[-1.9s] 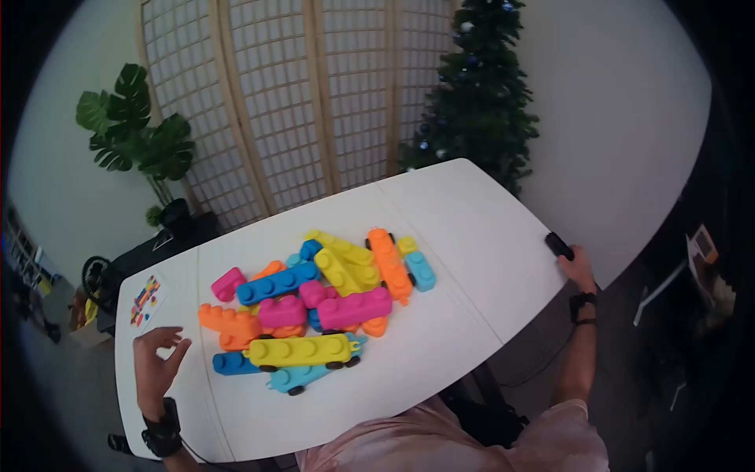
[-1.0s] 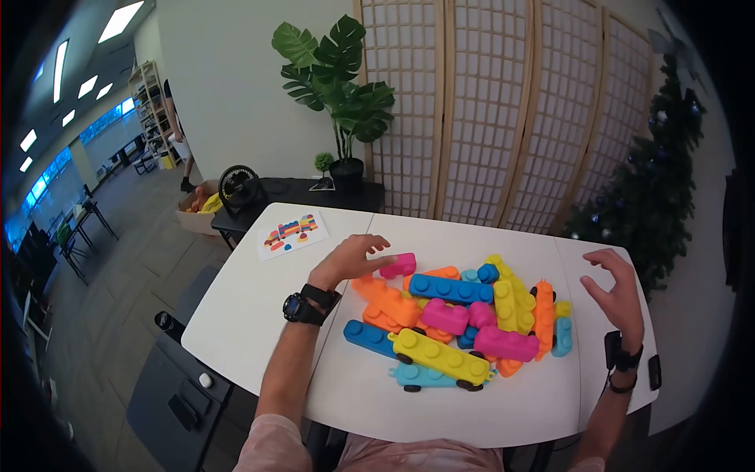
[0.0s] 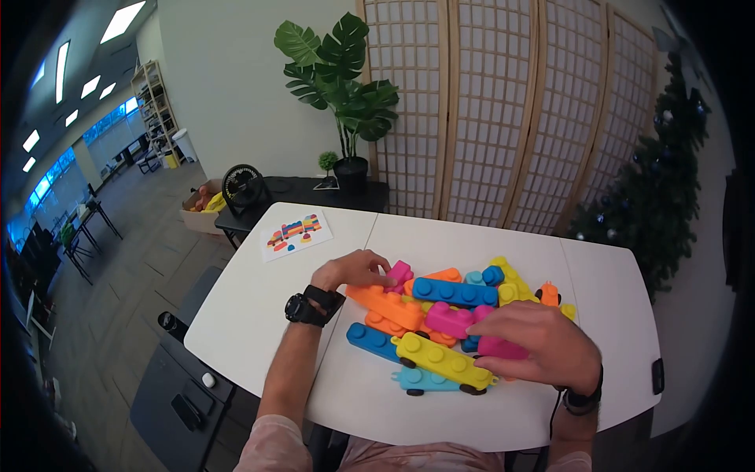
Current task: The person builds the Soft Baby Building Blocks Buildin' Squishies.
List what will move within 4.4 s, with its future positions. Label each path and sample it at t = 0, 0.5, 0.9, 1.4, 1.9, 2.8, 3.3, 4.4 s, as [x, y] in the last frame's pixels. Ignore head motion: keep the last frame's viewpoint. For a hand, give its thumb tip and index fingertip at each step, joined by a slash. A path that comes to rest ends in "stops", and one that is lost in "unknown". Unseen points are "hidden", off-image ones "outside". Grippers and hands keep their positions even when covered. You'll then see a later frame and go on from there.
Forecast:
yellow wheeled base block: [444, 361] [444, 361] [444, 361] [437, 361] [466, 309] [470, 210] [481, 271] [404, 232]
left hand: [394, 282]/[388, 271] [408, 272]/[402, 254] [397, 286]/[404, 270] [406, 277]/[410, 259] [450, 329]/[470, 282] [459, 257]/[442, 202] [471, 285]/[490, 232] [402, 237]/[398, 210]
right hand: [483, 365]/[477, 331] [544, 306]/[546, 277] [547, 288]/[548, 265] [451, 381]/[460, 358] [488, 334]/[490, 300] [495, 276]/[510, 240] [496, 295]/[504, 253] [562, 249]/[569, 225]

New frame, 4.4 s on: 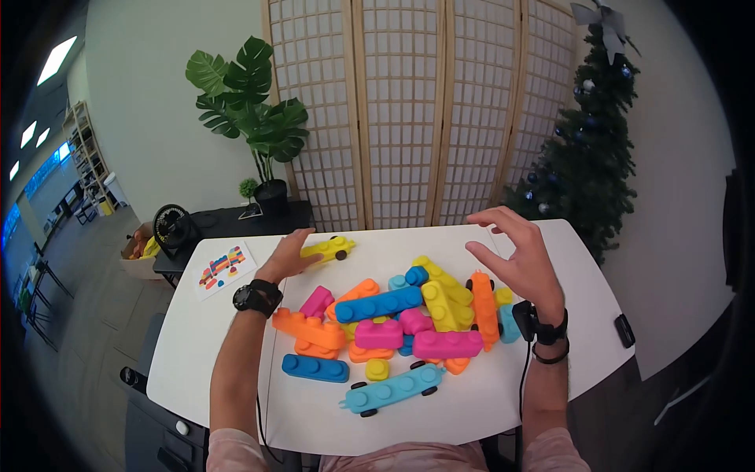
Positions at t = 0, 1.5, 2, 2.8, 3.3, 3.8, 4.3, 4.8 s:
light blue wheeled base block: [393, 389] [378, 322] [384, 233] [392, 241] stops
orange wheeled base block: [484, 309] [484, 309] [484, 309] [484, 309] [484, 309] [488, 310] [490, 260] [456, 240]
left hand: [321, 256]/[313, 230] [294, 276]/[298, 250] [297, 276]/[303, 257] [297, 277]/[295, 246] [302, 281]/[288, 245] stops
right hand: [470, 244]/[475, 219] [417, 333]/[393, 302] [398, 239]/[388, 223] [432, 231]/[425, 213] [504, 272]/[502, 262] [471, 309]/[492, 295] [489, 262]/[505, 250] [464, 249]/[464, 229]

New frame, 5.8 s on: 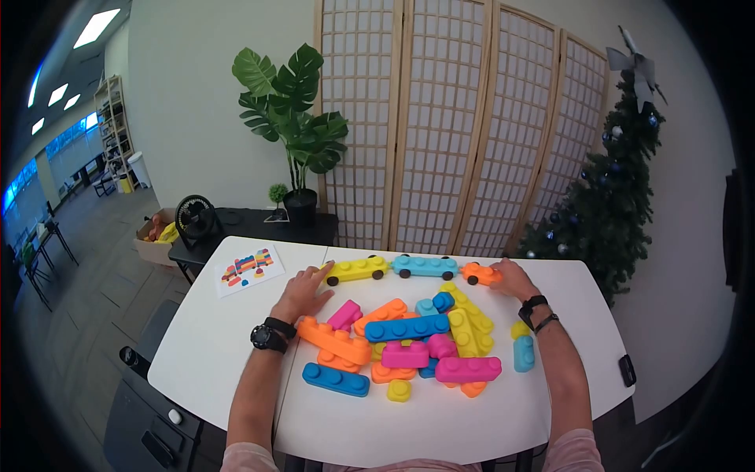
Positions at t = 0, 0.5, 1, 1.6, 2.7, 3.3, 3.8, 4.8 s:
small yellow one-stud block: [520, 329] [520, 329] [520, 329] [519, 328] [517, 274] stops
pink three-stud block: [468, 369] [468, 369] [468, 369] [468, 369] [468, 369] [468, 369] [464, 367] [486, 367]
right hand: [491, 286]/[491, 268] [520, 291]/[520, 276] [528, 327]/[523, 318] [526, 328]/[522, 318] [523, 269]/[519, 261] [427, 337]/[424, 323] [451, 380]/[442, 343] [360, 390]/[348, 378]

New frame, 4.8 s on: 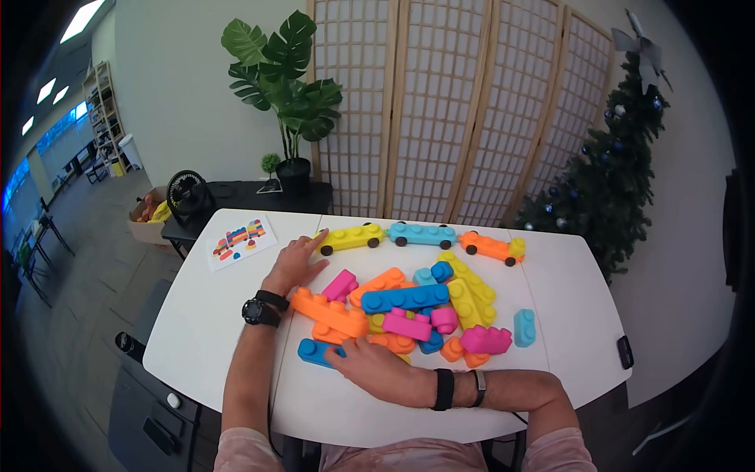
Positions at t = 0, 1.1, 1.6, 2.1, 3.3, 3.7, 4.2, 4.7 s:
blue three-stud block: [327, 355] [489, 235] [489, 238] [491, 242] [494, 248] stops
left hand: [325, 262]/[324, 227] [324, 262]/[325, 227] [325, 260]/[325, 227] [320, 257]/[324, 234] [326, 265]/[324, 243] [328, 273]/[322, 233] stops
right hand: [357, 365]/[344, 353] [502, 244]/[498, 226] [502, 248]/[498, 229] [504, 253]/[500, 234] [507, 261]/[503, 240] [484, 243]/[481, 221] [407, 300]/[407, 287] [406, 340]/[408, 339]

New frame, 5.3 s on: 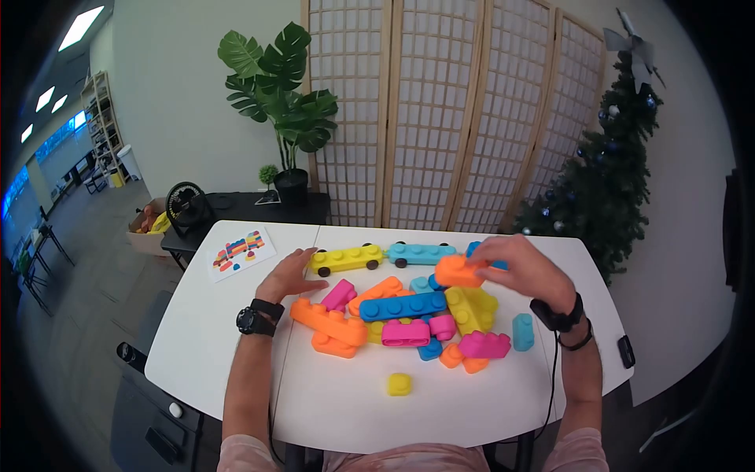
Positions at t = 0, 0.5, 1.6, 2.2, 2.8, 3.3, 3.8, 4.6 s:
orange two-stud block: [459, 271] [516, 250] stops
orange two-stud block: [334, 346] [334, 346] [334, 346] [334, 346] [334, 346] [334, 346] [328, 354] [313, 349]
long blue four-stud block: [402, 306] [402, 306] [402, 306] [402, 306] [406, 330] [402, 321] stops
left hand: [326, 284]/[315, 248] [325, 270]/[311, 252] [325, 268]/[312, 253] [328, 276]/[311, 248] stops
right hand: [480, 271]/[473, 261] [528, 246]/[522, 241] [526, 251]/[521, 248] [449, 279]/[445, 272] [419, 334]/[416, 319] [431, 313]/[429, 303] [354, 399]/[349, 395] [341, 357]/[330, 341]

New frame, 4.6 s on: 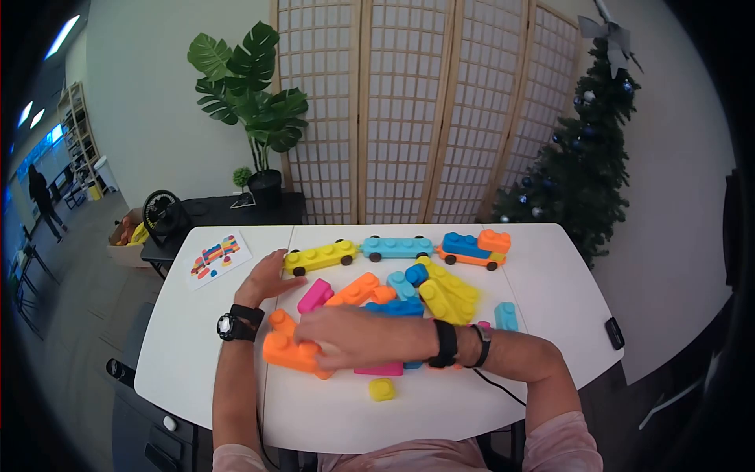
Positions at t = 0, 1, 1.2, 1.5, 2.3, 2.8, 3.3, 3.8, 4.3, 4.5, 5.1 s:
orange two-stud block: [290, 352] [463, 234] stops
small blue one-stud block: [406, 334] [406, 334] [406, 334] [406, 334] [407, 333] [420, 284] [510, 231] stops
right hand: [319, 358]/[307, 342] [482, 232]/[471, 223] [481, 233]/[470, 223] [481, 234]/[471, 227] [416, 325]/[411, 315] [432, 284]/[424, 267] [513, 227]/[511, 216] [508, 229]/[507, 219] [503, 238]/[509, 224] [505, 239]/[509, 224] [504, 235]/[509, 218]

